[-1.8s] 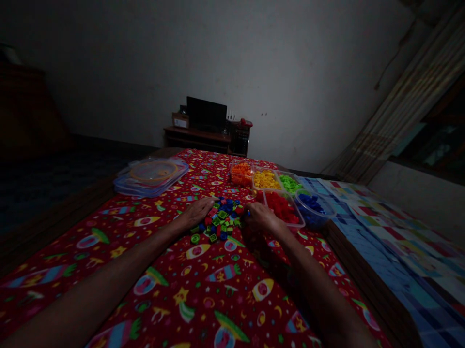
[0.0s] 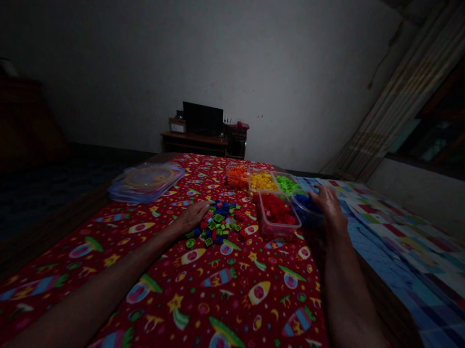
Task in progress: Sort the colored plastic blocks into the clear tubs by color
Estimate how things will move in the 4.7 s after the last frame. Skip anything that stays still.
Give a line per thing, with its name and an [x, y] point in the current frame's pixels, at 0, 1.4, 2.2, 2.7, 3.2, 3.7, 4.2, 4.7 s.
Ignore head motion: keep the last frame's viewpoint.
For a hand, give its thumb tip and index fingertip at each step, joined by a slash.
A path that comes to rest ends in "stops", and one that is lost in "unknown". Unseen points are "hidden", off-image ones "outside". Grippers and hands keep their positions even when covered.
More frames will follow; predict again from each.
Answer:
blue plastic block: [233, 206] [233, 206] [232, 201] [231, 200] [282, 181] hidden hidden hidden
right hand: [309, 189]/[312, 186] [239, 199]/[235, 198] [236, 203]/[232, 201] [235, 202]/[231, 201] [283, 186]/[280, 183] [279, 178]/[277, 181] [226, 209]/[224, 208] [224, 208]/[223, 209]

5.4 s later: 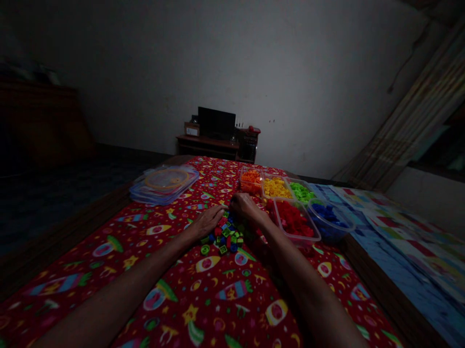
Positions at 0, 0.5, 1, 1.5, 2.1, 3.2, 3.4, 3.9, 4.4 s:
bunch of blue plastic blocks: [232, 205] [237, 201] [233, 215] [281, 195] hidden hidden hidden hidden hidden
left hand: [226, 211]/[230, 211] [225, 211]/[229, 213] [225, 211]/[230, 210] [225, 211]/[229, 210] [226, 211]/[229, 210] [222, 209]/[222, 215] [222, 213]/[223, 215] [207, 223]/[218, 218] [219, 217]/[220, 217]
right hand: [234, 204]/[234, 206] [238, 203]/[235, 200] [236, 218]/[229, 217] [281, 199]/[274, 196] [319, 192]/[312, 191] [238, 214]/[234, 211] [243, 210]/[240, 208] [231, 218]/[230, 216] [227, 219]/[219, 216]

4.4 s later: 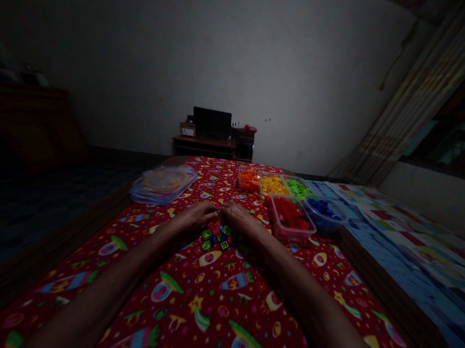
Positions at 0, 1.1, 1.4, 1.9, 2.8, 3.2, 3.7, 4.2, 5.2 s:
green plastic block: hidden hidden hidden hidden hidden [248, 210] [251, 206] [257, 200] [231, 211]
left hand: [219, 215]/[220, 215] [207, 222]/[211, 221] [214, 213]/[213, 215] [219, 214]/[215, 218] [210, 216]/[216, 212] [219, 212]/[222, 213] [224, 215]/[230, 215] [223, 214]/[228, 215] [228, 214]/[231, 207]
right hand: [226, 216]/[219, 213] [227, 215]/[221, 214] [229, 210]/[221, 206] [242, 201]/[242, 205] [273, 184]/[268, 185] [249, 215]/[247, 218] [248, 210]/[246, 208] [255, 203]/[252, 206] [230, 216]/[224, 215]

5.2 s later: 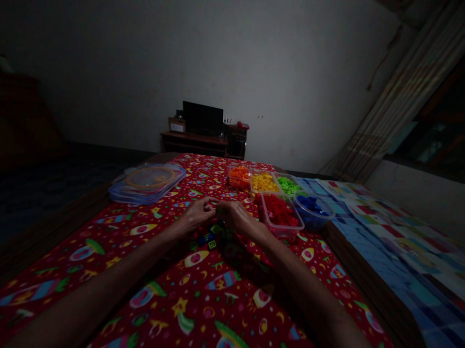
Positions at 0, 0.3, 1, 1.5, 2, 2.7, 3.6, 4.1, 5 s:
green plastic block: hidden hidden hidden hidden [229, 205] [285, 195] [238, 213] [234, 212] [225, 210]
left hand: [216, 212]/[220, 205] [219, 207]/[219, 197] [204, 207]/[206, 201] [205, 212]/[211, 210] [205, 211]/[210, 209] [207, 215]/[211, 210] [215, 220]/[222, 217] [213, 224]/[221, 222] [222, 215]/[227, 198]
right hand: [218, 215]/[212, 214] [249, 196]/[245, 199] [264, 181]/[262, 183] [238, 203]/[233, 204] [229, 204]/[225, 203] [283, 197]/[280, 193] [238, 221]/[234, 217] [239, 225]/[235, 225] [226, 207]/[225, 211]

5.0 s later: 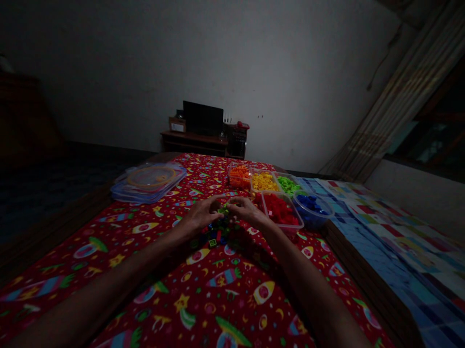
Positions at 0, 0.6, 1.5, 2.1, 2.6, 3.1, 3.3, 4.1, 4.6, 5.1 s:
green plastic block: [225, 209] [252, 193] hidden hidden hidden hidden hidden hidden hidden hidden
bunch of green plastic blocks: hidden hidden [236, 226] [230, 217] [229, 216] [230, 218] [230, 219] [231, 222] [247, 207] [261, 193]
left hand: [222, 214]/[227, 197] [216, 204]/[220, 194] [193, 204]/[198, 203] [195, 206]/[200, 206] stops
right hand: [226, 206]/[225, 210] [249, 191]/[247, 193] [256, 181]/[252, 184] [233, 219]/[231, 217] [230, 222]/[230, 222] [232, 229]/[229, 229] [226, 225]/[220, 224] [233, 228]/[229, 232] [230, 228]/[229, 233] [261, 197]/[256, 196]

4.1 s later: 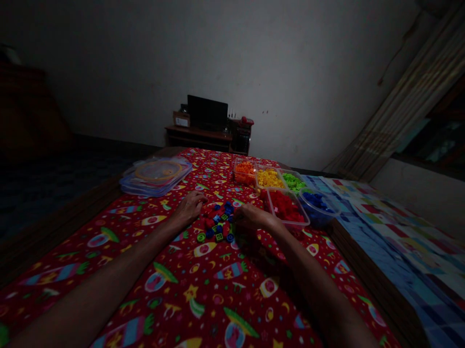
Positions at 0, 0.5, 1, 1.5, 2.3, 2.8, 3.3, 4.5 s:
bunch of green plastic blocks: [238, 217] [253, 202] [268, 189] hidden hidden hidden hidden hidden
green plastic block: hidden hidden [239, 233] [239, 233] [239, 233] [239, 233] [229, 228] [233, 206]
right hand: [239, 223]/[235, 227] [236, 223]/[234, 227] [267, 193]/[262, 192] [298, 176]/[297, 176] [242, 225]/[244, 232] [242, 233]/[236, 231] [236, 228]/[233, 230] [236, 212]/[236, 217]

